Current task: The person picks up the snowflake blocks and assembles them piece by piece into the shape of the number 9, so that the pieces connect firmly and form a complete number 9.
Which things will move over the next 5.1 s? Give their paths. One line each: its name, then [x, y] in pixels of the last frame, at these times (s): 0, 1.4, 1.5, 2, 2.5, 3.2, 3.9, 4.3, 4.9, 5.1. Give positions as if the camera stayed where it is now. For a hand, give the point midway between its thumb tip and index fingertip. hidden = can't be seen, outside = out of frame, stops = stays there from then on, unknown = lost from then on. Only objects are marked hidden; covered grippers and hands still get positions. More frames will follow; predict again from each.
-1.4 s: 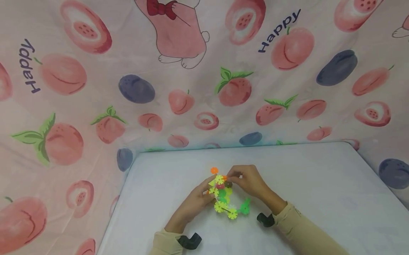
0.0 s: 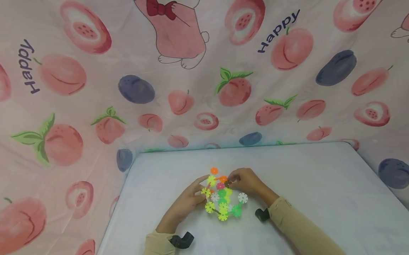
brown snowflake block: [228, 183] [228, 176] [228, 176] [227, 177] [227, 177] [228, 175] [226, 175] [226, 175] [223, 176] [217, 174]
right hand: [229, 183] [231, 176] stops

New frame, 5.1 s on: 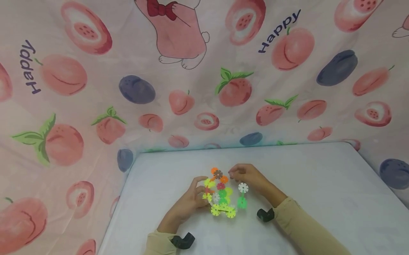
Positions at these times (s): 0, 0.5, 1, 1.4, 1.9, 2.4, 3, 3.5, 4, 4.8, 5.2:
multicolored snowflake block ring assembly: [224, 196] [222, 193] [219, 191] [218, 190] [218, 189] [221, 193] [223, 197] [224, 197] [223, 197] stops
brown snowflake block: [218, 174] [210, 174] [205, 173] [203, 173] [204, 170] [208, 175] [212, 180] stops
yellow snowflake block: [229, 192] [229, 192] [229, 192] [229, 191] [237, 181] [244, 171] [230, 172] [224, 179] stops
right hand: [230, 174] [227, 186] [230, 192] [231, 189] [238, 188] [243, 173] [231, 175] [226, 180] [224, 180] stops

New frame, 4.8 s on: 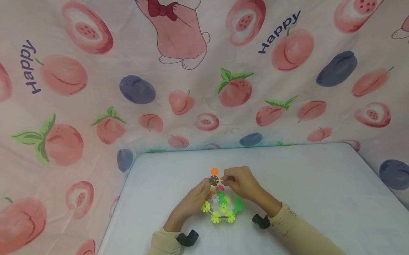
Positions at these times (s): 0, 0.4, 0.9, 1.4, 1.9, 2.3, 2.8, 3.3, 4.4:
multicolored snowflake block ring assembly: [222, 202] [222, 201] [221, 198] [214, 195] [213, 191] [213, 190] [213, 191] [216, 194] [218, 196]
brown snowflake block: [213, 181] [213, 179] [210, 179] [201, 176] [197, 172] [198, 172] [197, 174] [202, 177] [204, 178]
yellow snowflake block: [221, 179] [221, 178] [218, 176] [208, 173] [204, 168] [204, 169] [202, 171] [207, 173] [211, 175]
yellow snowflake block: [227, 200] [227, 200] [227, 200] hidden hidden hidden hidden [227, 170] [218, 173]
left hand: [213, 186] [213, 185] [211, 180] [202, 180] [198, 178] [198, 178] [200, 176] [205, 178] [211, 179]
right hand: [224, 183] [222, 182] [225, 177] [234, 173] [231, 197] [229, 196] [233, 182] [228, 169] [220, 172]

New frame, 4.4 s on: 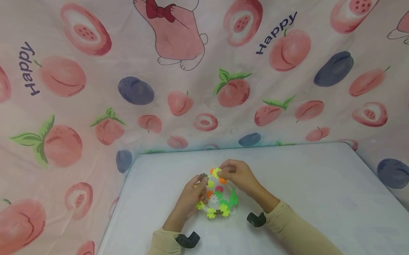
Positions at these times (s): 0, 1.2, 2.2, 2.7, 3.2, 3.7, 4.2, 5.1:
multicolored snowflake block ring assembly: [217, 196] [216, 197] [212, 191] [205, 183] [204, 181] [207, 176] [212, 184] [218, 193]
brown snowflake block: [203, 178] [204, 180] [197, 176] [188, 171] [187, 170] [188, 172] [194, 178] [204, 184]
yellow snowflake block: [210, 176] [210, 177] [203, 173] [193, 166] [192, 166] [188, 167] [195, 173] [206, 179]
yellow snowflake block: [217, 173] [216, 174] [208, 170] [198, 162] [196, 161] [190, 161] [199, 168] [210, 174]
white snowflake block: [233, 212] [233, 212] [233, 212] [233, 212] [232, 210] [232, 201] [238, 175] [221, 174]
left hand: [210, 179] [212, 182] [203, 177] [194, 172] [191, 170] [191, 169] [198, 171] [207, 176]
right hand: [219, 172] [220, 176] [226, 171] [232, 191] [232, 210] [234, 199] [237, 176] [223, 175]

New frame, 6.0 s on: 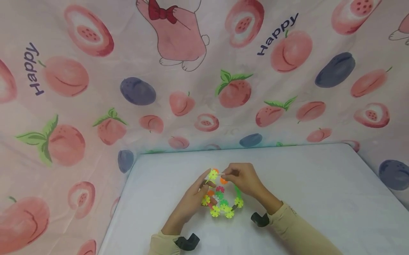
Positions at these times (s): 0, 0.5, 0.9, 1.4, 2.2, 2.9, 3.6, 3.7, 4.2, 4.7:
brown snowflake block: [208, 183] [209, 183] [209, 183] [210, 184] [209, 187] [206, 189] [204, 188] [204, 188] [202, 188] [201, 190]

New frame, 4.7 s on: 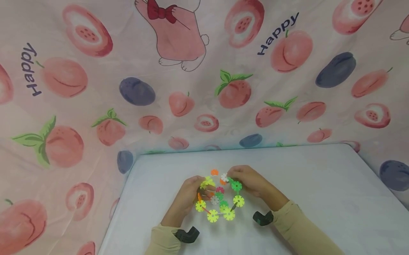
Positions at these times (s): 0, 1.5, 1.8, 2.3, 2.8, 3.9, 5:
multicolored snowflake block ring assembly: [219, 197] [223, 198] [219, 192] [221, 187] [221, 181] [218, 184] [201, 173]
brown snowflake block: [201, 191] [207, 193] [204, 189] [203, 185] [203, 177] hidden [190, 185]
yellow snowflake block: hidden [208, 186] [204, 182] [204, 178] [205, 171] [202, 184] [188, 178]
yellow snowflake block: [209, 180] [212, 180] [207, 176] [208, 172] [209, 165] [201, 176] [185, 171]
white snowflake block: [216, 177] [218, 177] [214, 173] [214, 168] [215, 163] [205, 171] [186, 166]
left hand: [208, 181] [211, 180] [207, 176] [208, 174] [211, 177] [210, 181] [197, 174]
right hand: [228, 178] [227, 176] [225, 175] [229, 174] [231, 169] [229, 169] [224, 183]

